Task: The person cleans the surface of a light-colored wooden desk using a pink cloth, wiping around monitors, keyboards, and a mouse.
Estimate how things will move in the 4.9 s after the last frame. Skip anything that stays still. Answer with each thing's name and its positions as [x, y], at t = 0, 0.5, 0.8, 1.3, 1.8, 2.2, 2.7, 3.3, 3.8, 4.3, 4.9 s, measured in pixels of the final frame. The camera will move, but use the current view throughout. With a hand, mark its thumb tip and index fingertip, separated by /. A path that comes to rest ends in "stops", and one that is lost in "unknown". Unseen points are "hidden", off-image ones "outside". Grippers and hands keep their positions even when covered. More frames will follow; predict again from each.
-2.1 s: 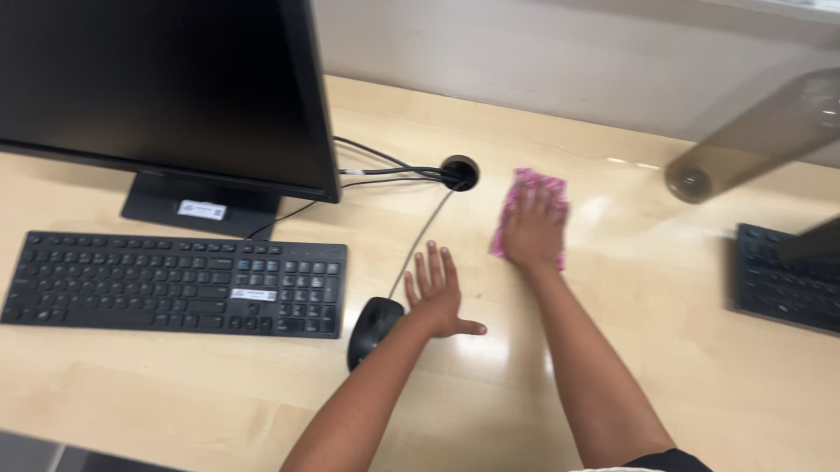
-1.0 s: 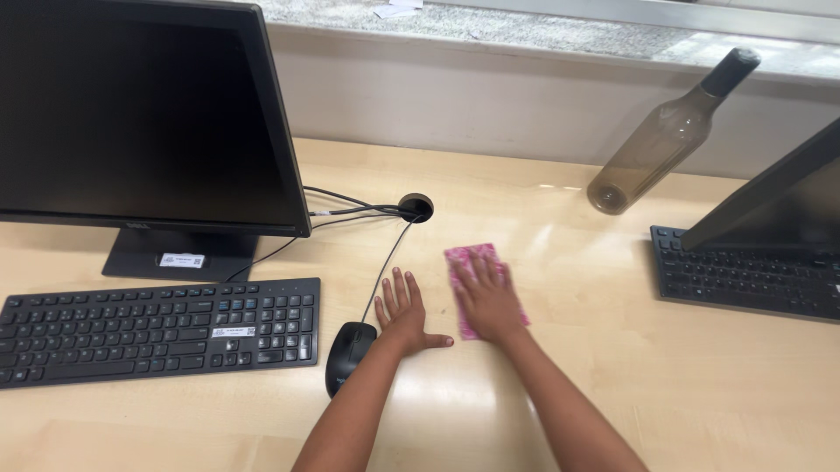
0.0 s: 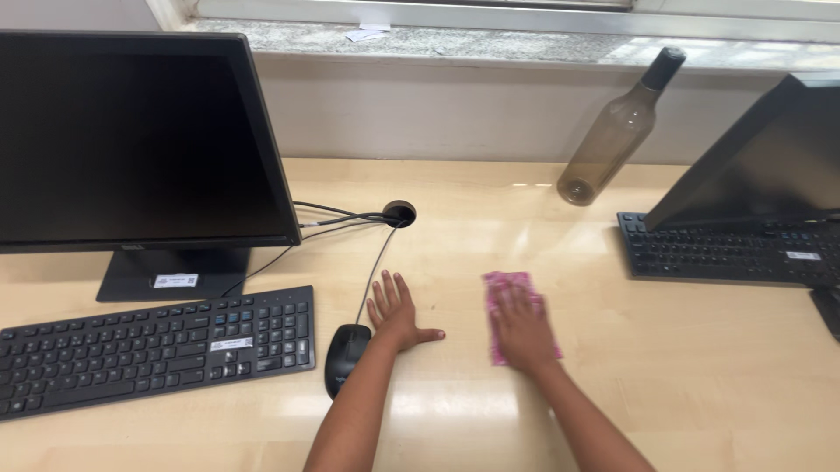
pink patterned cloth: [520, 317] [560, 332] [528, 313] [422, 289] [369, 301] [433, 304] [431, 280] [504, 311] [450, 363] [529, 346] [473, 307]
left hand: [445, 340]/[393, 274] [440, 334]/[389, 268] [433, 327]/[384, 263] [398, 307]/[400, 272] [385, 295]/[393, 267] [398, 283]/[382, 266] [414, 305]/[381, 263] [415, 287]/[381, 258] [411, 281]/[392, 260] [433, 345]/[415, 280] [446, 356]/[401, 271]
right hand: [495, 312]/[501, 282] [537, 319]/[552, 295] [502, 301]/[521, 276] [404, 286]/[410, 255] [345, 320]/[338, 288] [402, 305]/[404, 276] [412, 277]/[411, 250] [487, 300]/[495, 274] [430, 364]/[423, 333] [509, 333]/[527, 310] [448, 302]/[453, 276]

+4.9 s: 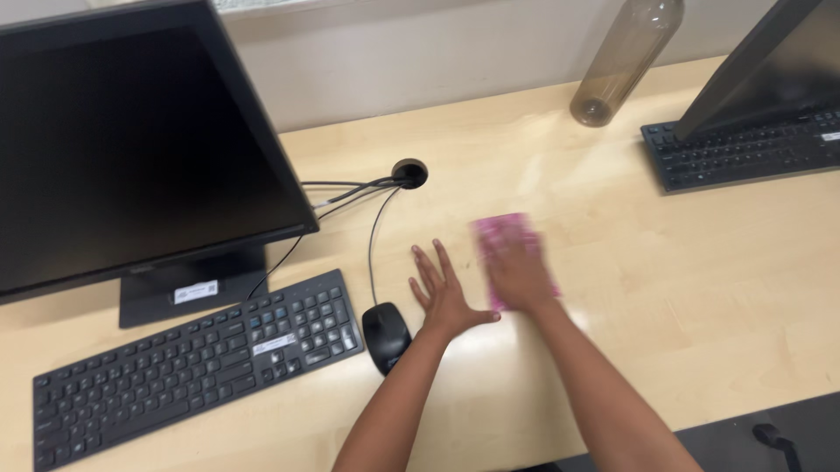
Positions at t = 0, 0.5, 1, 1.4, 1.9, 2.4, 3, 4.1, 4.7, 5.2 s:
pink patterned cloth: [514, 261] [575, 228] [602, 273] [566, 328] [464, 378] [560, 371] [667, 381] [567, 341] [655, 264] [765, 337]
left hand: [501, 319]/[431, 243] [493, 324]/[436, 246] [485, 305]/[436, 249] [471, 285]/[435, 250] [474, 287]/[430, 250] [481, 290]/[441, 252] [519, 298]/[500, 257] stops
right hand: [487, 262]/[484, 233] [545, 218]/[554, 189] [578, 259]/[592, 232] [539, 319]/[535, 285] [434, 379]/[424, 343] [531, 363]/[533, 335] [632, 383]/[631, 348] [538, 340]/[529, 305] [625, 259]/[631, 228] [739, 303]/[783, 288]

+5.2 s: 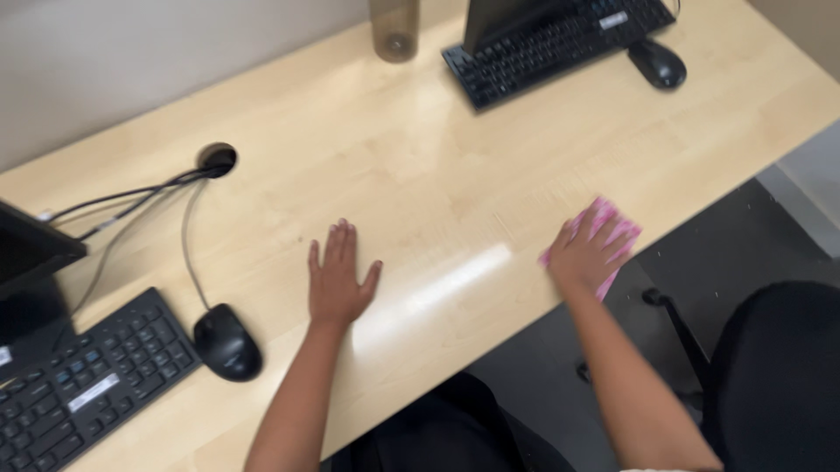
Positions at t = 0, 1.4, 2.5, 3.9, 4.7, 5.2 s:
pink patterned cloth: [592, 248] [376, 201] [351, 281] [359, 232] [228, 379] [332, 297]
black wired mouse: [227, 342] [227, 342] [227, 342] [216, 381] [193, 253] [193, 254]
left hand: [377, 264]/[348, 226] [363, 278]/[326, 239] [310, 252]/[314, 247] [268, 358]/[228, 308] [245, 254]/[211, 217] [253, 253]/[211, 224]
right hand: [567, 223]/[600, 202] [345, 211]/[335, 182] [326, 299]/[313, 268] [332, 236]/[327, 213] [188, 397]/[172, 373] [304, 307]/[301, 272]

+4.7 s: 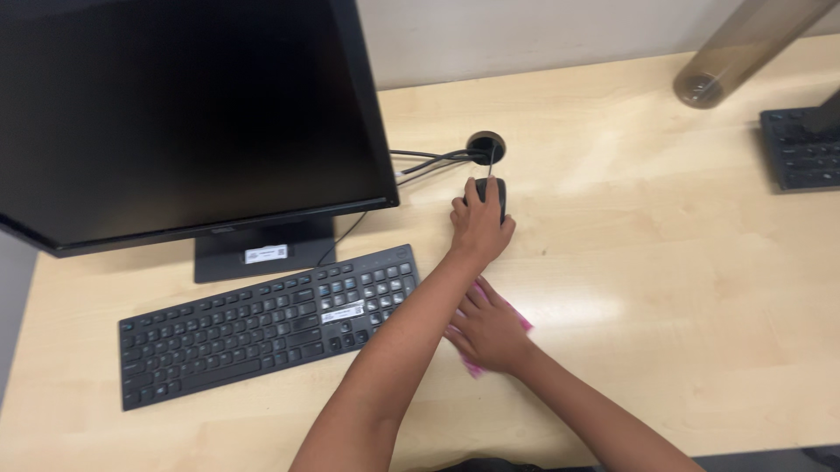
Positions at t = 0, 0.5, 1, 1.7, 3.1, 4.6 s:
pink patterned cloth: [486, 330] [587, 288] [572, 327] [662, 353] [663, 328] [740, 312]
black wired mouse: [487, 208] [491, 209] [527, 190] stops
left hand: [510, 221]/[490, 178] [518, 222]/[487, 184] [509, 285]/[510, 253] [523, 297]/[531, 266] [524, 307]/[503, 262] [562, 301]/[537, 255]
right hand: [448, 333]/[440, 307] [553, 288]/[557, 253] [553, 338]/[535, 315] [627, 349]/[629, 314] [626, 316]/[638, 283] [708, 298]/[725, 264]

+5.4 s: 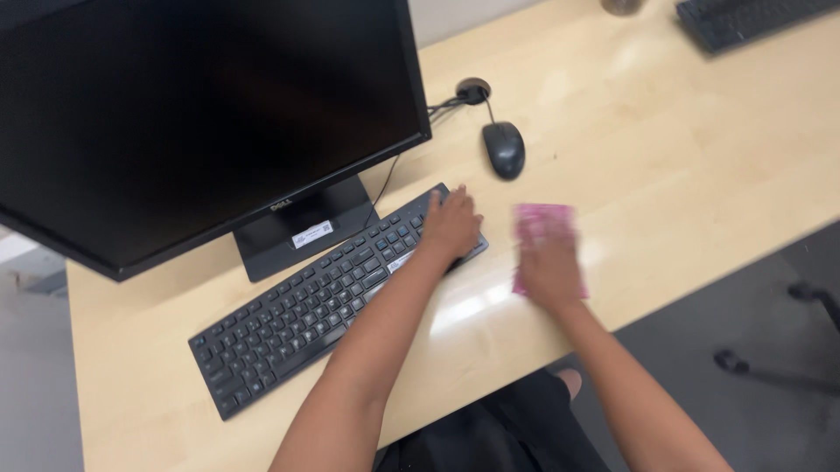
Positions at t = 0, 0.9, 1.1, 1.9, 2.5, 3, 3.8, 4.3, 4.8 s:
pink patterned cloth: [547, 250] [513, 311] [585, 277] [594, 229] [616, 190] [639, 230] [566, 198] [584, 157] [726, 179]
left hand: [478, 218]/[468, 196] [487, 243]/[467, 223] [493, 237]/[472, 220] [516, 209]/[492, 175] [506, 212]/[485, 176] [505, 209]/[482, 176] [505, 213]/[483, 177] [497, 214]/[478, 177] [491, 213]/[471, 176]
right hand: [520, 251]/[521, 222] [496, 318]/[478, 299] [557, 271]/[560, 238] [568, 224]/[574, 198] [596, 186]/[600, 159] [615, 219]/[637, 191] [541, 199]/[544, 172] [563, 157]/[565, 132] [709, 161]/[734, 148]

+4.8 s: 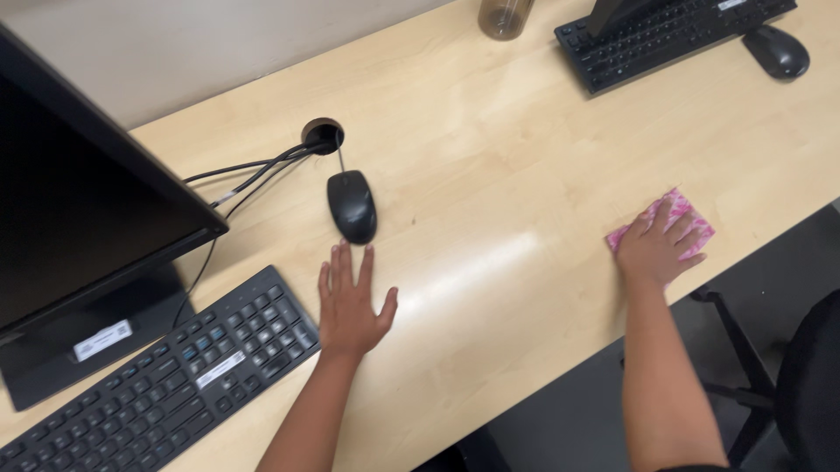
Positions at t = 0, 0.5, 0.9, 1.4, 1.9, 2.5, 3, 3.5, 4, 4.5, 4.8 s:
pink patterned cloth: [661, 235] [504, 326] [478, 334] [371, 337] [330, 300] [374, 306] [470, 238] [416, 189] [398, 178] [470, 163] [533, 227]
left hand: [394, 290]/[368, 245] [407, 296]/[379, 253] [420, 339]/[397, 293] [396, 398]/[360, 335] [380, 395]/[344, 338] [414, 311]/[369, 274] [511, 255]/[485, 205] [443, 185]/[411, 149] [427, 168]/[389, 136] [503, 161]/[475, 124] [562, 241]/[551, 193]
right hand: [643, 215]/[670, 197] [475, 322]/[476, 284] [448, 334]/[447, 294] [352, 355]/[329, 321] [351, 324]/[332, 292] [579, 288]/[609, 261] [590, 276]/[612, 251] [587, 265]/[609, 233] [586, 260]/[609, 226] stops

